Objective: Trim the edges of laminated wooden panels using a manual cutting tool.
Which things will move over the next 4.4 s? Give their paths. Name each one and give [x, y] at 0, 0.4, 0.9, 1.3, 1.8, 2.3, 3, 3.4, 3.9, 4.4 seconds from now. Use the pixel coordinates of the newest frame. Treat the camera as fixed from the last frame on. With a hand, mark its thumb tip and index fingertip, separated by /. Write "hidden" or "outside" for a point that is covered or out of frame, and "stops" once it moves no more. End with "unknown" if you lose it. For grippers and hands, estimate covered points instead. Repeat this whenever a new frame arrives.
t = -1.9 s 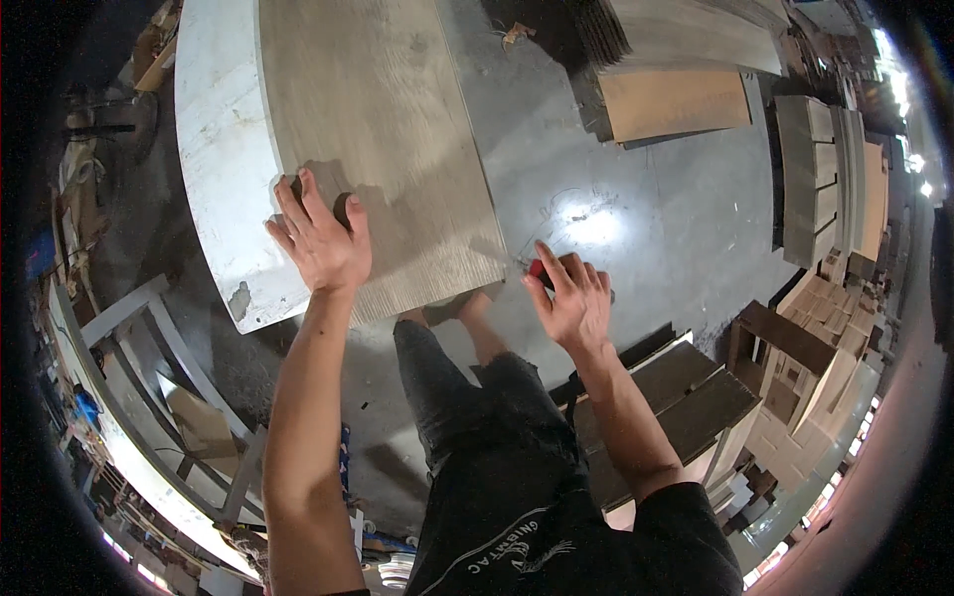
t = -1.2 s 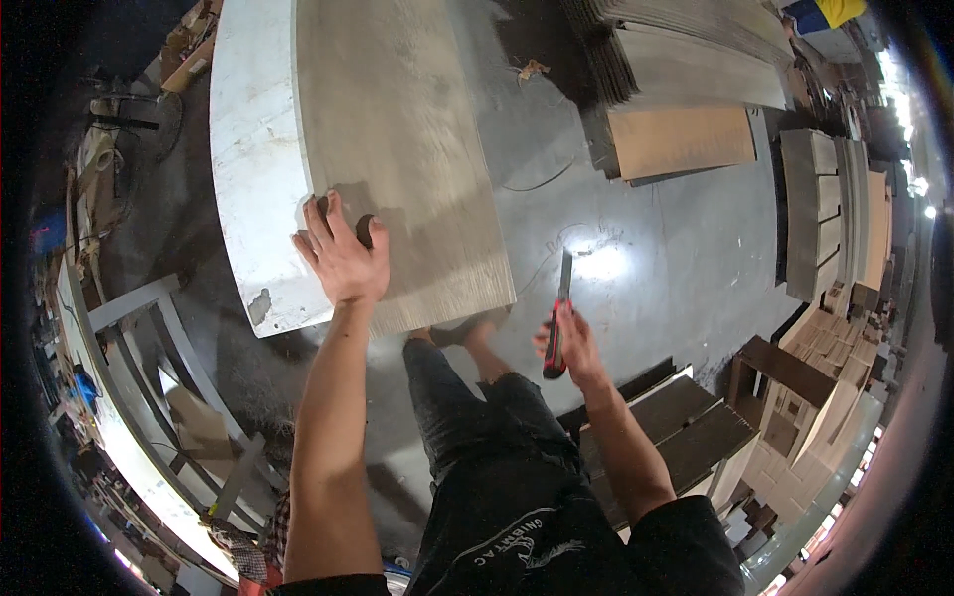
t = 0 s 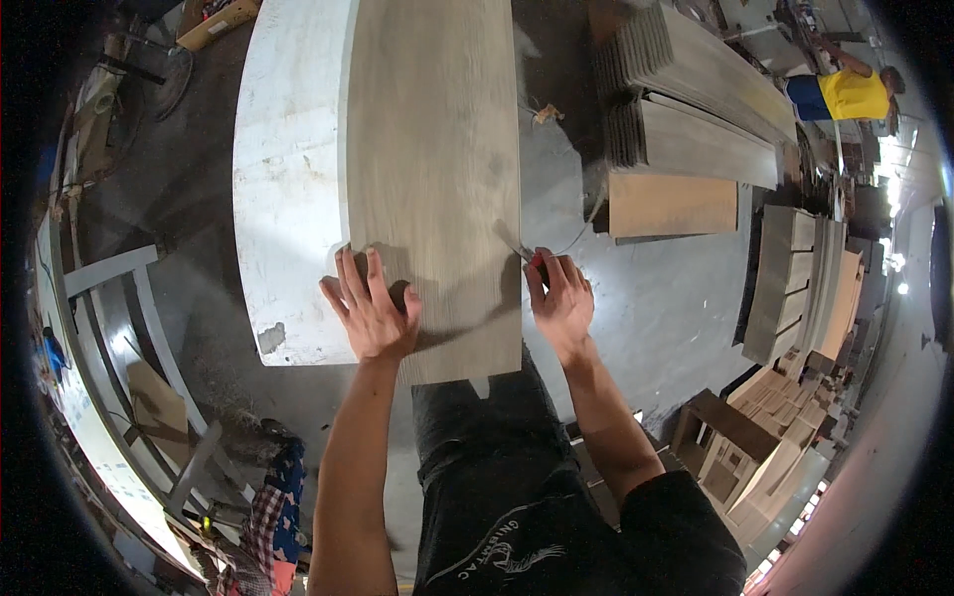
red and black utility knife: [531, 258] [525, 104] outside outside outside outside outside outside outside outside
left hand: [405, 286]/[369, 248] [404, 293]/[365, 253] [407, 308]/[368, 270] [409, 318]/[367, 284] [416, 353]/[371, 321] outside outside stops
right hand: [534, 268]/[543, 255] [518, 107]/[529, 104] outside outside outside outside outside outside outside outside

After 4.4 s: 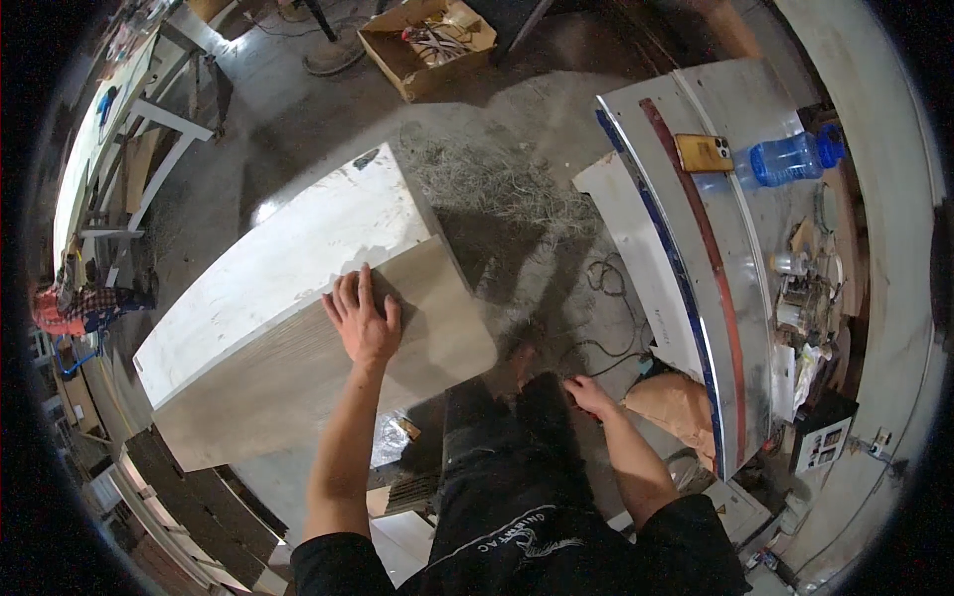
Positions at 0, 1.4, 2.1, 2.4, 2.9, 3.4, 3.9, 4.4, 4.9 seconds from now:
red and black utility knife: [572, 390] [539, 243] [547, 205] [560, 258] [526, 196] [568, 326] [548, 263] [563, 336] [543, 362]
left hand: [389, 296]/[366, 263] [420, 280]/[402, 250] [458, 252]/[431, 224] [447, 255]/[418, 230] [449, 249]/[420, 223] [438, 277]/[421, 253] [425, 273]/[407, 243] [425, 269]/[405, 237] [417, 266]/[397, 236]
right hand: [565, 388]/[565, 388] [501, 262]/[509, 262] [523, 189]/[519, 190] [536, 252]/[535, 242] [521, 196]/[509, 181] [555, 338]/[539, 337] [522, 282]/[505, 279] [538, 338]/[528, 319] [525, 355]/[524, 339]

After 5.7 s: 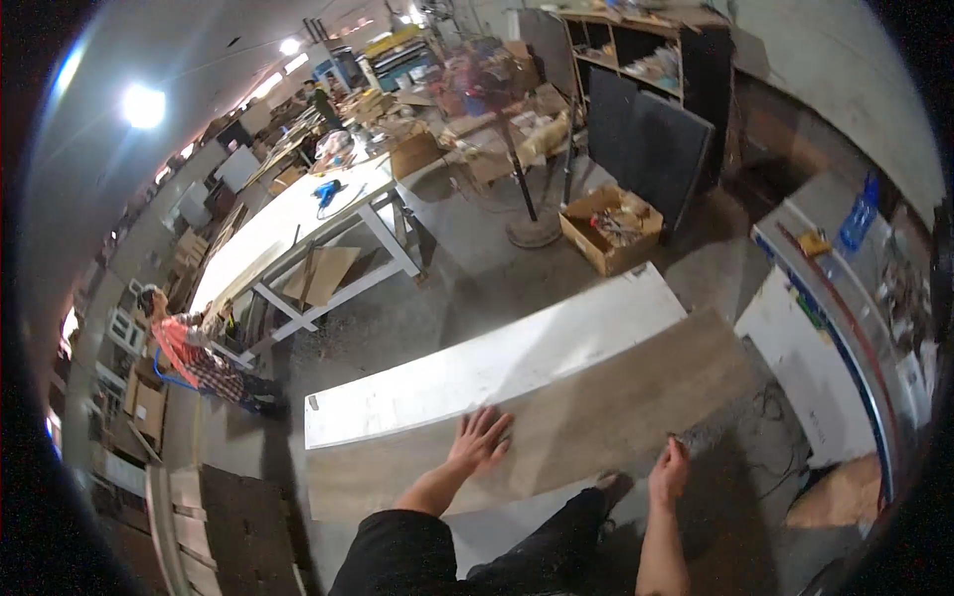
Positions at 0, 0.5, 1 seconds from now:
red and black utility knife: [672, 451] [608, 491] [451, 527]
left hand: [507, 442]/[507, 413] [498, 451]/[498, 421] [489, 455]/[492, 425]
right hand: [668, 450]/[670, 436] [604, 486]/[607, 473] [449, 525]/[448, 516]

